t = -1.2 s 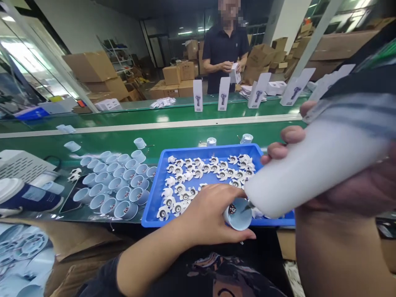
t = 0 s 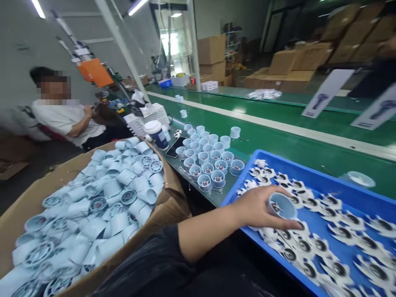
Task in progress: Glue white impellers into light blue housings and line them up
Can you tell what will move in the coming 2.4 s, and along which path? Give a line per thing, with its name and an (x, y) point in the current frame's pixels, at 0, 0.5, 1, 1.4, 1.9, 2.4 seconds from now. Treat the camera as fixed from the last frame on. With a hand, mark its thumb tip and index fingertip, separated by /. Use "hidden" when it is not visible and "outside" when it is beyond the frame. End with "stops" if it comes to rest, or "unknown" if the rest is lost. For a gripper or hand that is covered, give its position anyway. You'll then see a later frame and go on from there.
light blue housing: (282, 207) (289, 226) (268, 203) (273, 227) (289, 238) (303, 235)
white impeller: hidden hidden hidden (315, 215) (313, 230) (326, 239)
left hand: (299, 235)/(289, 200) (302, 254)/(300, 213) (288, 221)/(278, 193) (290, 236)/(288, 216) (320, 260)/(302, 230) (323, 254)/(330, 229)

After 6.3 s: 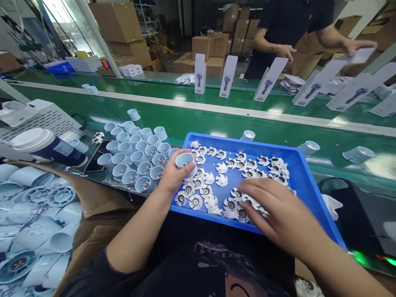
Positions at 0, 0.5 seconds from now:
right hand: (232, 193)/(228, 184) (221, 180)/(220, 178)

